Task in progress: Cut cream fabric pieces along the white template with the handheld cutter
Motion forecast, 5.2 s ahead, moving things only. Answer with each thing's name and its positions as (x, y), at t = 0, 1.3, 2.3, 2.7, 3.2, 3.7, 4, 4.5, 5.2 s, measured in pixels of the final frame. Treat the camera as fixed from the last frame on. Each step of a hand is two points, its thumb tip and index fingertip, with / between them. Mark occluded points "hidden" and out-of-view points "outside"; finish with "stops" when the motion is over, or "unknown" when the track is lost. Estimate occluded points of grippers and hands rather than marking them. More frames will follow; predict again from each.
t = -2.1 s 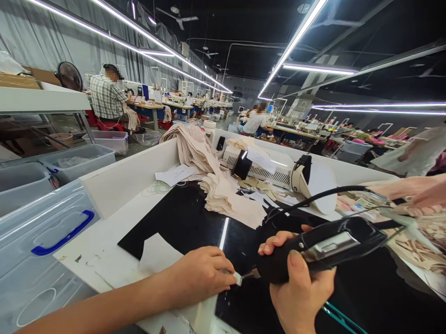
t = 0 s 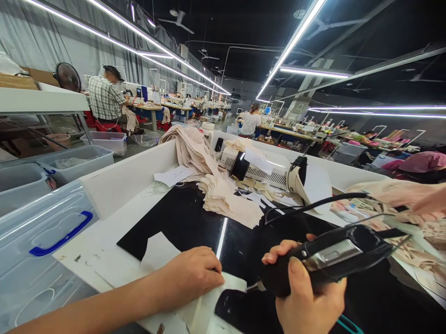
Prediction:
black handheld cutter: (324, 258) (322, 260) (301, 245) (295, 244) (309, 252) (311, 254) (316, 257) (304, 260) (323, 266)
left hand: (220, 278)/(217, 288) (214, 284)/(223, 298) (219, 290)/(231, 297) (220, 290)/(231, 299) (216, 289)/(228, 297) (216, 290)/(227, 298) (215, 289)/(227, 297) (218, 287)/(228, 298) (203, 280)/(219, 282)
right hand: (288, 250)/(310, 241) (286, 251)/(307, 242) (273, 241)/(285, 235) (271, 240)/(281, 236) (279, 244)/(296, 235) (278, 246)/(297, 234) (282, 249)/(300, 238) (275, 254)/(292, 240) (283, 257)/(303, 245)

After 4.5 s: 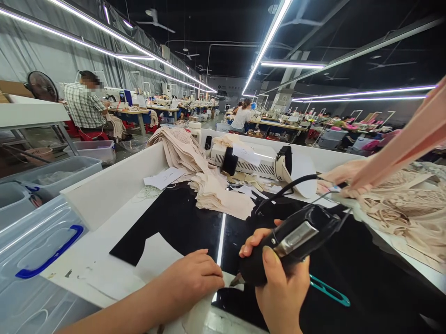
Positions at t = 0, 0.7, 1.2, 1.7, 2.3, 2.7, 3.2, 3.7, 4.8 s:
black handheld cutter: (290, 243) (307, 246) (315, 261) (314, 265) (317, 265) (311, 245) (285, 234) (277, 229) (272, 224)
cream fabric piece: (181, 281) (184, 279) (192, 256) stops
left hand: (217, 281)/(227, 290) (202, 277)/(218, 277) (201, 272)/(218, 272) (209, 269)/(219, 275) (224, 328)/(229, 282) outside/(231, 282) outside/(231, 284) (223, 331)/(230, 286) (219, 321)/(225, 289)
right hand: (264, 241)/(279, 226) (271, 243)/(289, 230) (273, 253)/(297, 241) (272, 258)/(298, 246) (271, 260)/(296, 247) (273, 240)/(293, 229) (259, 230)/(272, 222) (252, 226)/(267, 217) (246, 224)/(258, 218)

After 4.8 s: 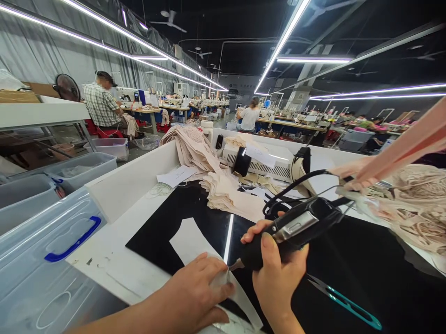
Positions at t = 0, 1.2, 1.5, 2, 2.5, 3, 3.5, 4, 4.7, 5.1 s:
black handheld cutter: (291, 230) (294, 222) (328, 244) (325, 260) (320, 257) (323, 261) (326, 259) (311, 241) (296, 230) (319, 254)
cream fabric piece: (205, 255) (213, 265) (215, 272) (211, 264) (208, 267) (208, 259) (207, 258) (207, 259) (207, 258) (219, 286)
left hand: (229, 324)/(235, 292) (205, 275)/(224, 280) (206, 277)/(215, 278) (204, 275)/(206, 278) (234, 300)/(236, 310) (227, 283)/(238, 292) (226, 289)/(235, 292) (224, 292)/(235, 294) (227, 292)/(238, 292) (233, 320)/(240, 304)
right hand: (262, 228)/(275, 222) (269, 221)/(282, 219) (293, 238)/(308, 225) (290, 252)/(306, 236) (285, 255)/(299, 238) (284, 256)/(300, 238) (287, 253)/(302, 237) (278, 237)/(293, 225) (269, 227)/(284, 218) (282, 250)/(296, 234)

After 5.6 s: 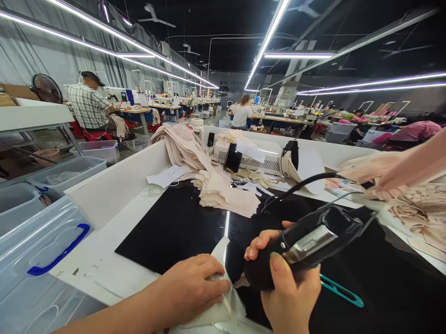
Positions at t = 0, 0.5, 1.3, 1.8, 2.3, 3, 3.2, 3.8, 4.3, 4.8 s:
black handheld cutter: (305, 246) (299, 237) (286, 229) (295, 238) (296, 240) (285, 230) (283, 227) (273, 216) (303, 208) (321, 208)
cream fabric piece: (217, 292) (218, 291) (222, 289) (220, 299) (221, 298) (221, 297) (221, 296) (222, 296) (217, 298) (207, 294)
teal thread snips: (338, 289) (338, 289) (338, 289) (338, 289) (338, 289) (338, 289) (338, 289) (338, 289) (338, 289) (307, 268)
left hand: (221, 297)/(228, 291) (220, 296)/(228, 288) (229, 318)/(234, 292) (224, 273)/(228, 276) (217, 295)/(226, 282) (217, 301)/(227, 285) (216, 300)/(225, 284) (215, 299)/(226, 283) (226, 285)/(232, 273) (220, 276)/(222, 277)
right hand: (269, 248)/(285, 228) (268, 237)/(283, 221) (258, 229)/(271, 217) (264, 237)/(278, 222) (263, 240)/(280, 224) (258, 228)/(272, 216) (256, 226)/(271, 216) (248, 218)/(255, 219) (277, 218)/(291, 205) (305, 270)/(300, 248)

